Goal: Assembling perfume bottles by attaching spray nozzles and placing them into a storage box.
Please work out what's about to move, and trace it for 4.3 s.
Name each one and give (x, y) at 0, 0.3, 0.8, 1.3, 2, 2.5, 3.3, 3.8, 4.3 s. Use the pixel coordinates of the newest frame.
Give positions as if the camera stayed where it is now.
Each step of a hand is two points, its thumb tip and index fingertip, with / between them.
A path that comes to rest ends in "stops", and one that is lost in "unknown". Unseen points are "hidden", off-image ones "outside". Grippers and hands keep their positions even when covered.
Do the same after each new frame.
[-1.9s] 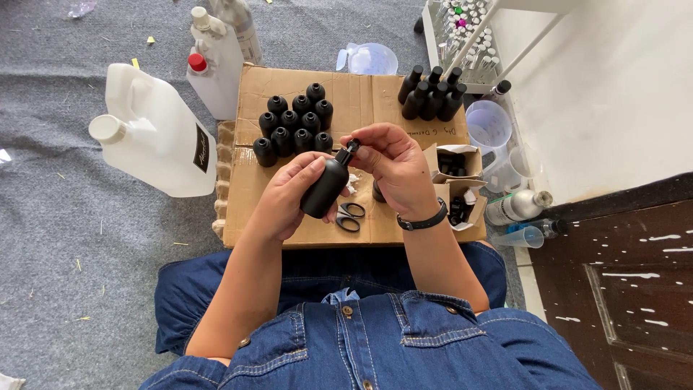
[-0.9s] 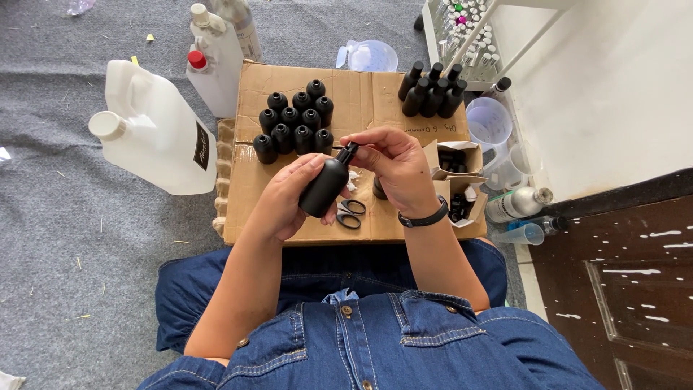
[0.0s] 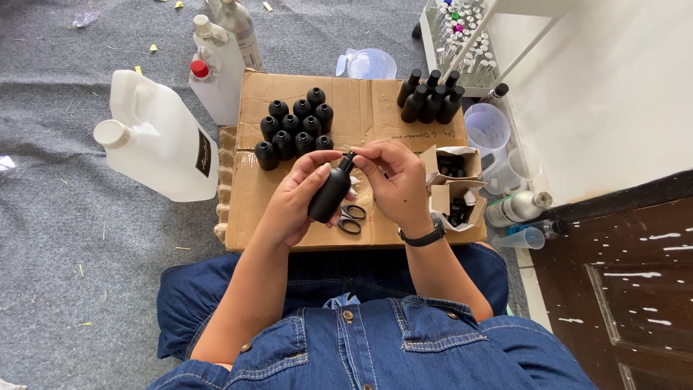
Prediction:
black perfume bottle with spray nozzle: (330, 193) (328, 194) (334, 190) (338, 194) (335, 198) (334, 197) (335, 191) (343, 184) (365, 172)
left hand: (322, 167)/(337, 152) (319, 166)/(332, 142) (324, 162)/(341, 141) (326, 170)/(344, 153) (324, 173)/(341, 156) (323, 171)/(339, 158) (328, 176)/(335, 158) (329, 172)/(323, 165) (316, 169)/(318, 156)
right hand: (354, 158)/(355, 154) (350, 157)/(351, 155) (322, 236)/(346, 142) (327, 220)/(350, 149) (321, 221)/(346, 158) (320, 221)/(345, 157) (327, 221)/(350, 147) (333, 209)/(345, 159) (360, 194)/(376, 151)

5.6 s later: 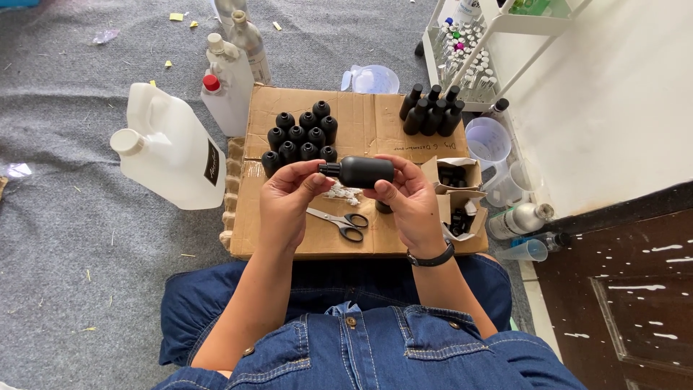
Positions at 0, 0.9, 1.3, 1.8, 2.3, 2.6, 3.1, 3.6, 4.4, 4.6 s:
black perfume bottle with spray nozzle: (364, 172) (358, 174) (356, 176) (354, 177) (352, 177) (353, 177) (355, 178) (353, 176) stops
left hand: (320, 176)/(317, 163) (314, 173)/(312, 158) (312, 173)/(310, 161) (311, 172)/(310, 160) (309, 172)/(308, 162) (310, 173)/(308, 162) (311, 174)/(310, 165) (310, 171)/(311, 158) stops
right hand: (378, 181)/(380, 155) (370, 187)/(377, 159) (361, 197)/(376, 161) (374, 189)/(381, 156) (369, 195)/(374, 163) (377, 189)/(377, 164) (372, 190)/(376, 161) (369, 193)/(375, 161) (365, 193)/(371, 166) (371, 187)/(371, 172)

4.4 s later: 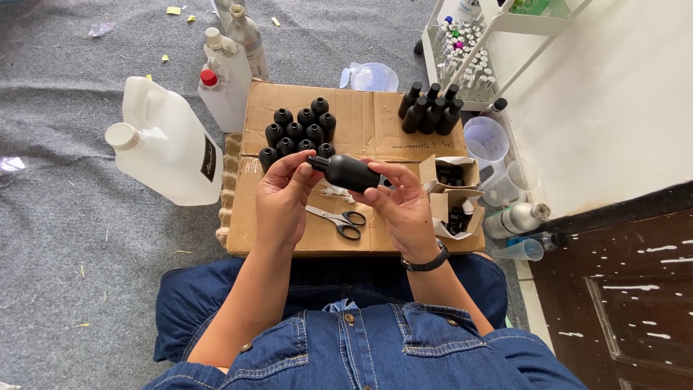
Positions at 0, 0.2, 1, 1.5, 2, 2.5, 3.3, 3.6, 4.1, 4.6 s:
left hand: (306, 166)/(307, 154) (306, 166)/(307, 155) (306, 166)/(307, 155) (305, 166)/(307, 157) (305, 166)/(306, 156) (303, 167)/(303, 157) (303, 165)/(305, 157) (305, 165)/(307, 157) (304, 165)/(307, 158) (342, 180)/(338, 152)
right hand: (365, 190)/(371, 163) (372, 185)/(372, 170) (363, 196)/(370, 162) (372, 190)/(372, 166) (373, 192)/(369, 170) (363, 202)/(367, 168) (356, 210)/(365, 167) (358, 209)/(365, 169) (366, 196)/(367, 172) (337, 214)/(363, 184)

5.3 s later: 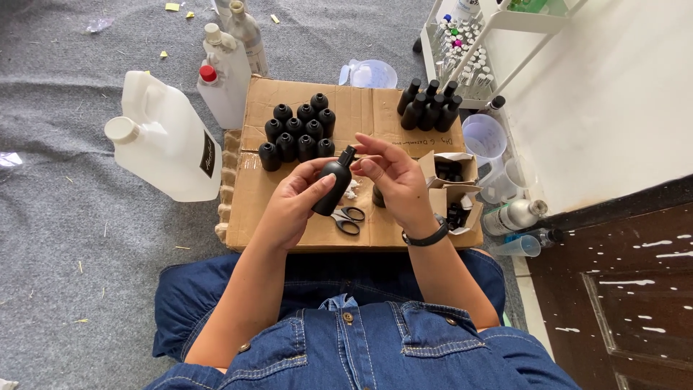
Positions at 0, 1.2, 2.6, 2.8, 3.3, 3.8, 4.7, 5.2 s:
black perfume bottle with spray nozzle: (331, 187) (334, 186) (335, 194) (324, 192) (312, 205) stops
left hand: (328, 177)/(333, 160) (344, 202)/(336, 180) (337, 196)/(341, 181) (339, 201)/(324, 180) (332, 209)/(308, 193) (332, 207)/(312, 192) stops
right hand: (364, 162)/(362, 135) (368, 155)/(364, 145) (363, 163)/(358, 152) (370, 172)/(373, 153) (447, 158)/(444, 155) (443, 179)/(441, 169) stops

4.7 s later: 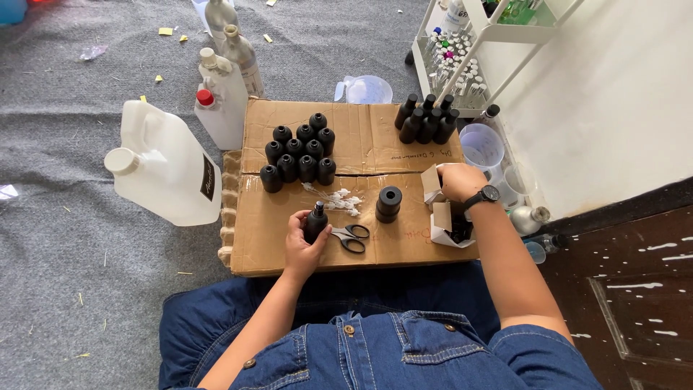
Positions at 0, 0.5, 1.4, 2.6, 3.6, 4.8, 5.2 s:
black perfume bottle with spray nozzle: (315, 224) (315, 225) (315, 225) (328, 200) (314, 189) (327, 188) (328, 195)
black bottle cap: hidden hidden hidden (365, 176) (345, 170) (332, 146) (339, 145)
left hand: (333, 227)/(313, 212) (334, 228)/(314, 212) (333, 226)/(313, 211) (338, 204)/(328, 186) (329, 192)/(323, 171) (332, 182)/(319, 127) (316, 182)/(331, 131)
right hand: (445, 187)/(441, 180) (444, 187)/(443, 180) (448, 187)/(439, 184) (358, 179)/(357, 172) (346, 175)/(342, 156) (315, 209)/(325, 128) (315, 212)/(341, 134)

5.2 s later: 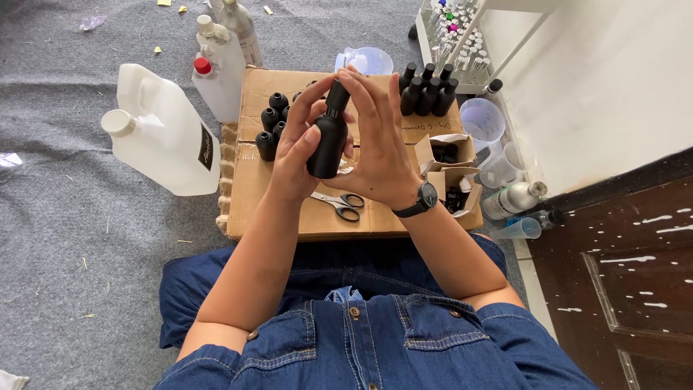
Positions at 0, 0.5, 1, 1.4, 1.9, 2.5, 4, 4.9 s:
black perfume bottle with spray nozzle: (327, 146) (331, 160) (337, 170) (338, 172) (335, 162) (341, 167) (363, 159) (360, 156)
black bottle cap: (338, 95) (341, 109) (347, 126) (346, 131) (336, 122) (327, 133) (328, 154) (325, 154)
left hand: (315, 131)/(331, 81) (332, 145)/(335, 88) (335, 150)/(338, 112) (332, 148)/(337, 118) (324, 136)/(328, 106) (344, 156)/(325, 117) (331, 160)/(329, 141) (329, 161)/(323, 139)
right hand: (314, 167)/(340, 81) (317, 178)/(339, 93) (325, 189)/(346, 107) (322, 188)/(346, 113) (325, 186)/(348, 102) (353, 175)/(344, 161) (374, 175)/(379, 143) (375, 171)/(381, 141)

